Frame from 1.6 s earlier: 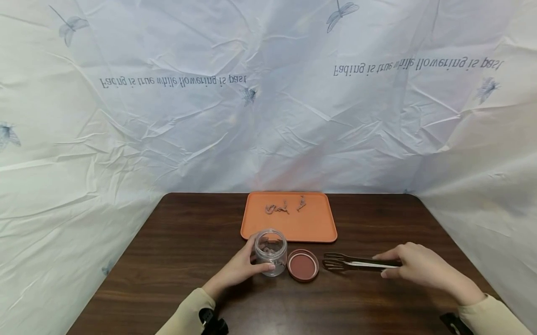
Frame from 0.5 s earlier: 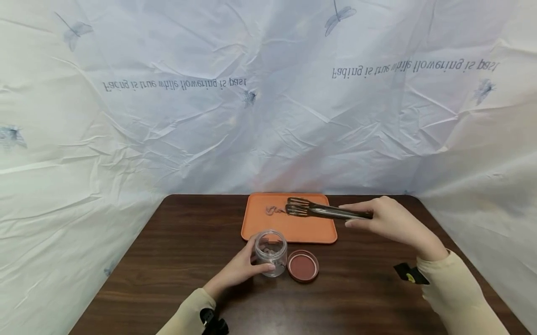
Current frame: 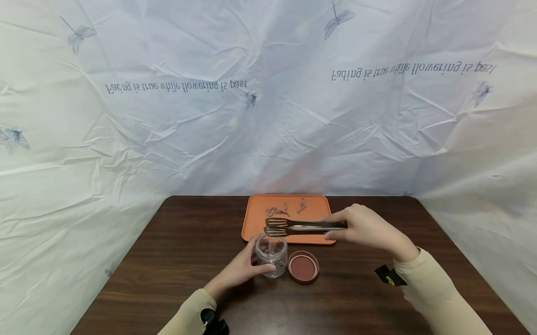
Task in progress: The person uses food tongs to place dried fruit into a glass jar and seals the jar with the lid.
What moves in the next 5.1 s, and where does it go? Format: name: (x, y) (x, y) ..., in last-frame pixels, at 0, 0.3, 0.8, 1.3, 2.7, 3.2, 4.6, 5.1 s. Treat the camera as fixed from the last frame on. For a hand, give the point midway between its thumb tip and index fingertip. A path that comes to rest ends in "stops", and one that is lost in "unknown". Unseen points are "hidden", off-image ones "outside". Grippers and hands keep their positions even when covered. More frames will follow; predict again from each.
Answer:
metal food tongs: (305, 227) (306, 228) (312, 195) (315, 191) (318, 215) (320, 214) (325, 205) (321, 201)
short dried fruit strip: (300, 210) (300, 210) (300, 210) (300, 210) (300, 210) (302, 210) (303, 198) (298, 192)
right hand: (323, 232) (324, 233) (326, 203) (327, 200) (333, 224) (333, 224) (335, 214) (332, 210)

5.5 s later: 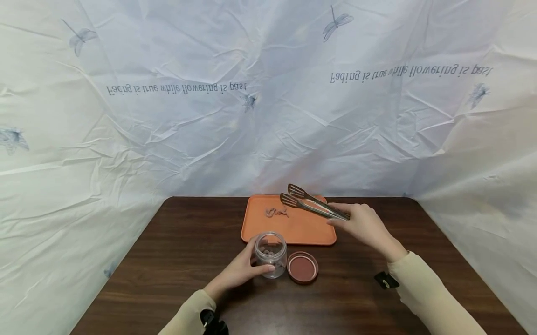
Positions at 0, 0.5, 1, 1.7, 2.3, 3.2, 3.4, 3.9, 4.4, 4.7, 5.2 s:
metal food tongs: (317, 205) (315, 218) (313, 230) (308, 236) (308, 237) (314, 198) (315, 193) (308, 193) (300, 204) (295, 207) (294, 211)
right hand: (329, 215) (329, 228) (329, 239) (325, 245) (324, 245) (328, 208) (328, 203) (322, 204) (310, 212) (306, 216) (302, 218)

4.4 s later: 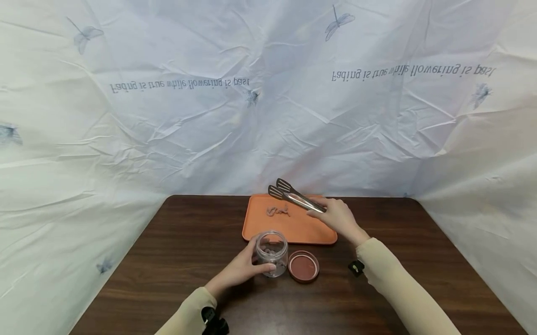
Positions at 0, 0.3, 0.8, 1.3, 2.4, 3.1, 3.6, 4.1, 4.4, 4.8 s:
metal food tongs: (299, 198) (295, 201) (293, 206) (292, 209) (291, 212) (282, 209) (280, 213) (281, 211) (286, 203) (292, 199)
curled dried fruit strip: (272, 211) (272, 211) (272, 211) (272, 211) (272, 211) (272, 211) (262, 212) (262, 210) (262, 199) (263, 196)
right hand: (308, 207) (305, 211) (302, 213) (300, 214) (300, 218) (291, 217) (288, 220) (290, 218) (294, 210) (302, 208)

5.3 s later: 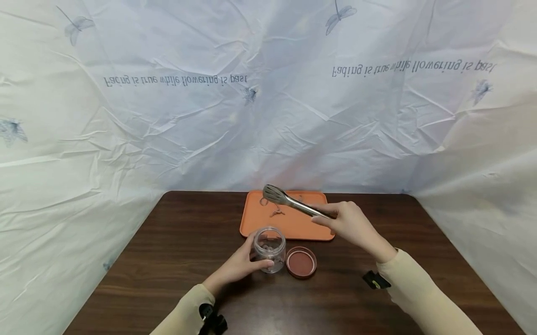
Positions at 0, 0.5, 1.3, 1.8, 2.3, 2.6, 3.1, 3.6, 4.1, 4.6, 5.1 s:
metal food tongs: (299, 205) (307, 231) (306, 240) (305, 241) (304, 237) (303, 225) (300, 210) (302, 211) (305, 214) stops
curled dried fruit strip: (263, 201) (267, 228) (267, 237) hidden hidden hidden hidden hidden hidden hidden hidden
right hand: (312, 216) (321, 241) (319, 250) (318, 251) (318, 248) (320, 233) (314, 222) (316, 222) (317, 224) stops

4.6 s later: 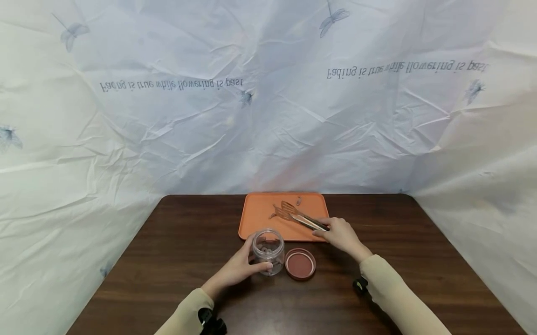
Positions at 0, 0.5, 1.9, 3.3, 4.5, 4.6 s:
metal food tongs: (303, 219) (303, 220) (303, 216) (315, 186) (301, 210) (301, 212)
tapered dried fruit strip: (280, 215) (280, 215) (281, 212) (285, 183) (264, 212) (264, 214)
right hand: (315, 228) (313, 228) (316, 226) (328, 196) (317, 221) (317, 223)

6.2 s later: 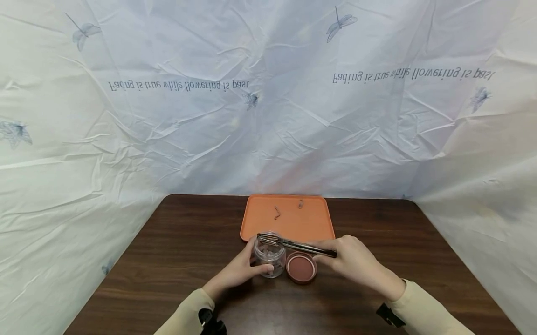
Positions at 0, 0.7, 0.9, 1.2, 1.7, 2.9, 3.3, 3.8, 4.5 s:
metal food tongs: (297, 245) (297, 242) (299, 234) (302, 218) (306, 210) (315, 193) (316, 200) (318, 203) (319, 206)
right hand: (311, 254) (312, 251) (315, 243) (317, 229) (321, 220) (326, 202) (327, 208) (329, 211) (329, 214)

